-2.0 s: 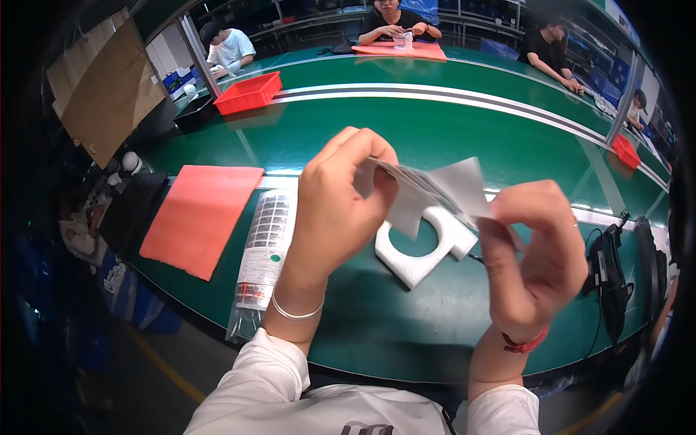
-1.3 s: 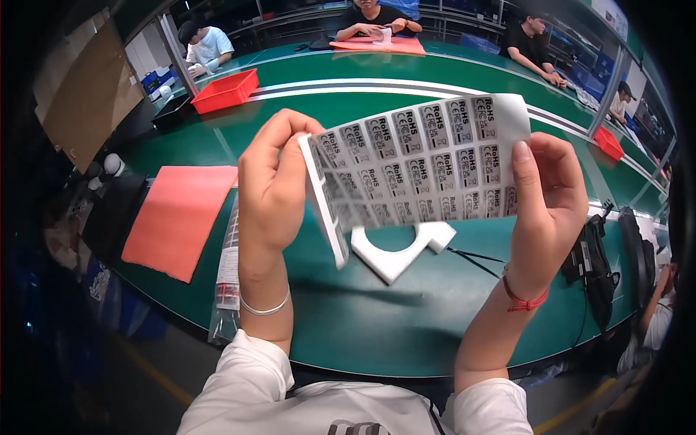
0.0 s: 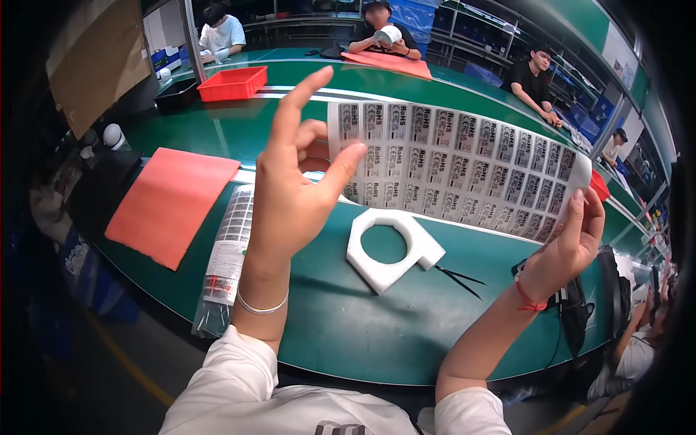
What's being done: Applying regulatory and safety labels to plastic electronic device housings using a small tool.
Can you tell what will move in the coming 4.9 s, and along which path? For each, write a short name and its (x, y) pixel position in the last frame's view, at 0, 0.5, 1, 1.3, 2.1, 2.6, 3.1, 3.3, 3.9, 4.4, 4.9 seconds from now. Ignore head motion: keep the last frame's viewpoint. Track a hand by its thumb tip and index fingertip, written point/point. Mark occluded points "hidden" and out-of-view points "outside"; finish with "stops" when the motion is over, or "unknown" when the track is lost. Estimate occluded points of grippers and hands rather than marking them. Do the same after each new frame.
sheet of RoHS labels: (457, 169) (429, 212) (414, 235) (416, 240) (404, 225) (412, 225) (398, 248) (406, 260) (403, 248) (410, 246) (420, 207)
left hand: (362, 153)/(334, 81) (377, 175)/(380, 130) (412, 228)/(442, 161) (402, 224)/(431, 169) (393, 196)/(409, 157) (411, 222)/(416, 168) (404, 231)/(409, 210) (418, 234)/(419, 214) (395, 218)/(402, 212) (399, 211)/(394, 162) (372, 183)/(352, 115)
right hand: (583, 196)/(584, 187) (502, 189)/(502, 169) (498, 233)/(496, 205) (467, 290)/(484, 230) (456, 220)/(471, 191) (453, 221)/(476, 191) (435, 231)/(448, 228) (438, 224)/(449, 225) (423, 230)/(434, 230) (434, 224)/(443, 218) (459, 216)/(478, 206)

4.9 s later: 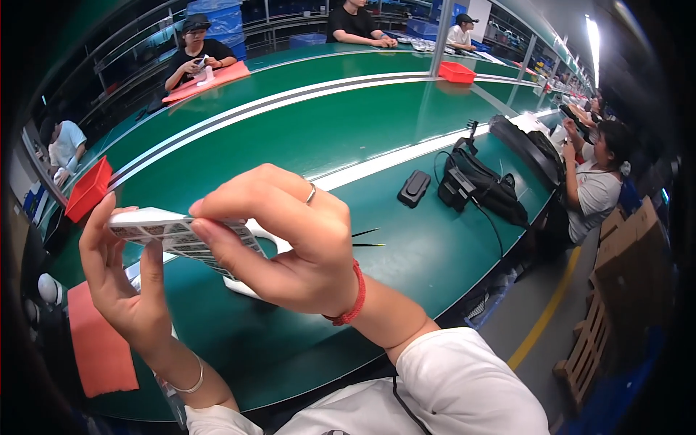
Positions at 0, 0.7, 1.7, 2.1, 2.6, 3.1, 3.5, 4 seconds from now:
sheet of RoHS labels: (185, 239) (162, 225) (179, 226) (151, 274) (143, 212) (143, 238) (159, 228) (189, 269)
left hand: (153, 241)/(108, 199) (150, 257)/(90, 201) (149, 268)/(133, 250) (123, 275)/(99, 235) (121, 268)/(95, 212) (113, 257)/(107, 236) (119, 259)/(105, 236) (161, 270)/(144, 250)
right hand: (211, 227)/(208, 210) (187, 298)/(166, 221) (180, 268)/(212, 119) (199, 295)/(173, 242) (219, 236)/(208, 198) (214, 234)/(195, 200) (220, 217)/(220, 204) (208, 247)/(195, 225)

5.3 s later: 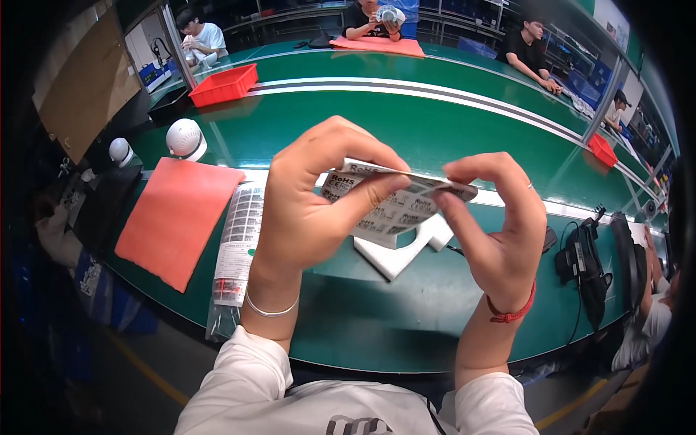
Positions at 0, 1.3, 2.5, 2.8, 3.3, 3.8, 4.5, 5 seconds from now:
sheet of RoHS labels: (394, 204) (378, 111) (399, 170) (399, 149) (364, 216) (325, 210) (355, 242) (350, 242)
white plastic camera housing: (186, 140) (186, 140) (186, 140) (186, 140) (186, 140) (186, 140) (266, 130) (298, 115)
left hand: (398, 189)/(395, 168) (361, 146)/(358, 99) (394, 280)/(465, 215) (369, 209)/(391, 113) (345, 175)/(354, 160) (290, 191)/(302, 190) (329, 209)/(339, 210) (330, 212)/(340, 217)
right hand: (445, 192)/(456, 179) (462, 197)/(461, 171) (453, 283)/(556, 187) (535, 191)/(526, 145) unknown

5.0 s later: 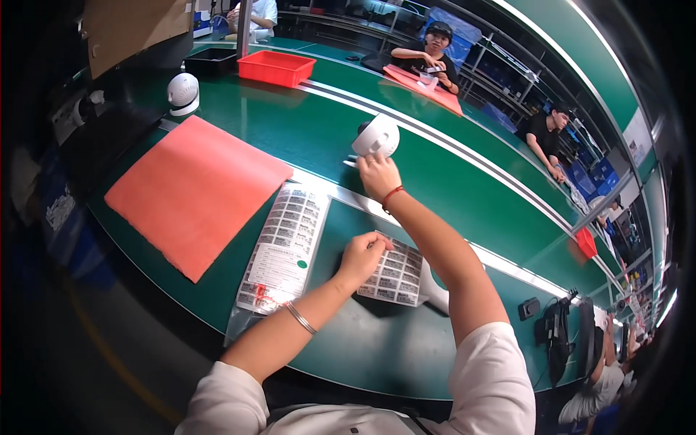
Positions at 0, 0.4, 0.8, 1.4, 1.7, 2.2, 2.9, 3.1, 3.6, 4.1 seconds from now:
sheet of RoHS labels: (391, 274) (388, 280) (377, 260) (377, 239) (420, 281) (442, 327) (439, 339) (438, 343) (440, 341) (428, 347)
white plastic camera housing: (375, 141) (461, 187) (485, 258) (468, 275) stops
black tweezers: (485, 311) (485, 311) (485, 311) (485, 311) (499, 303) (523, 289) (482, 360) (485, 368) (482, 361) (468, 362)
left hand: (380, 242)/(388, 249) (383, 245)/(389, 254) (365, 224)/(376, 230) (371, 204)/(379, 196) (422, 249)/(432, 233) (433, 315)/(441, 289) (429, 369)/(447, 374) (432, 378)/(452, 386) (428, 357)/(437, 314) (432, 344)/(432, 335)
right hand: (364, 168)/(364, 163) (459, 169)/(465, 170) (489, 241)/(495, 248) (491, 268)/(505, 246) (477, 298)/(487, 284) (515, 295)/(518, 289) (450, 360)/(465, 342) (453, 375)/(469, 360) (459, 352)/(467, 346) (449, 350)/(454, 349)

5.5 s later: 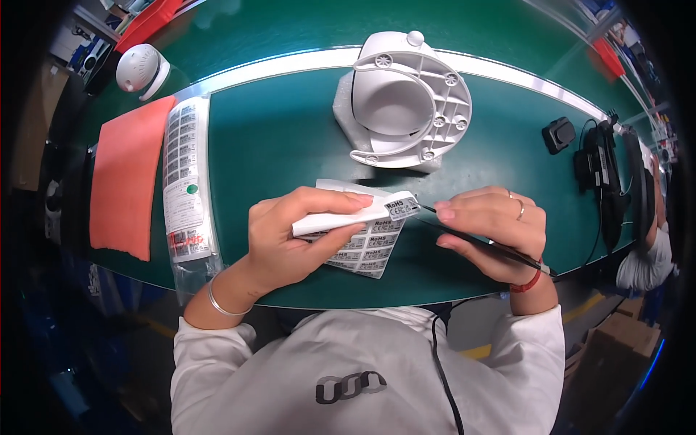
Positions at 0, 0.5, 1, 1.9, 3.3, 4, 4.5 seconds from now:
sheet of RoHS labels: (359, 228) (370, 246) (360, 246) (360, 246) (364, 237) (367, 245) (361, 232)
white plastic camera housing: (409, 101) (409, 101) (409, 101) (409, 101) outside outside outside
white plastic camera housing: (141, 71) (141, 71) (141, 71) (141, 71) (141, 71) (141, 71) (212, 17)
black tweezers: (487, 241) (497, 225) (460, 220) (473, 187) (454, 9) (347, 31) (284, 39)
left hand: (358, 224)/(354, 204) (364, 237)/(375, 184) (363, 233)/(362, 146) (361, 237)/(362, 152) (375, 218)/(379, 141) (375, 225)/(386, 148) (375, 209)/(375, 134)
right hand: (444, 237)/(449, 214) (467, 208)/(463, 197) (443, 209)/(425, 180) (436, 185)/(433, 171) (453, 20)/(464, 17) (347, 35)/(338, 23) (293, 39)/(295, 31)

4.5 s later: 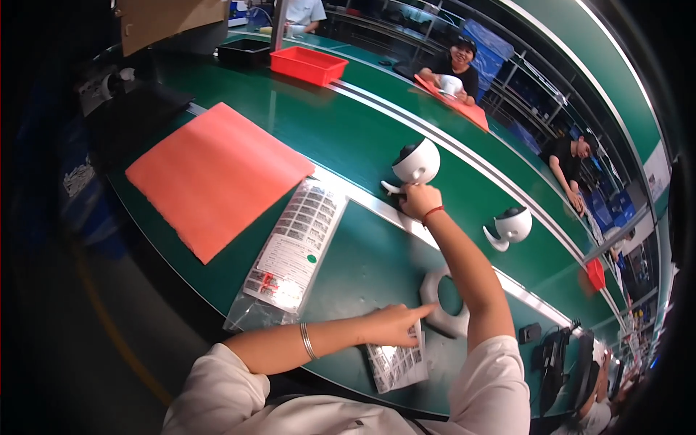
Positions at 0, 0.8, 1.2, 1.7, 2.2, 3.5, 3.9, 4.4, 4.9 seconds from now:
sheet of RoHS labels: (397, 353) (420, 365) (424, 348) (428, 346) (428, 351) (422, 359) (414, 363) (415, 364) hidden
white plastic camera housing: (412, 167) (483, 284) (469, 292) stops
black tweezers: (400, 195) (508, 299) (477, 370) (467, 365) (502, 361) (482, 357) (468, 360) (466, 356) (475, 347)
left hand: (416, 343)/(437, 301) (435, 356)/(437, 341) (429, 337)/(427, 326) (427, 348)/(429, 328) (423, 337)/(423, 333) (426, 346)/(438, 310) (421, 347)/(431, 302) (422, 348)/(432, 303) unknown
right hand: (406, 200)/(410, 194) (496, 303)/(503, 296) (448, 352)/(471, 331) (442, 349)/(449, 341) (504, 348)/(487, 340) (461, 350)/(466, 344) (459, 352)/(463, 341) (457, 345)/(459, 334) (456, 339)/(462, 332)

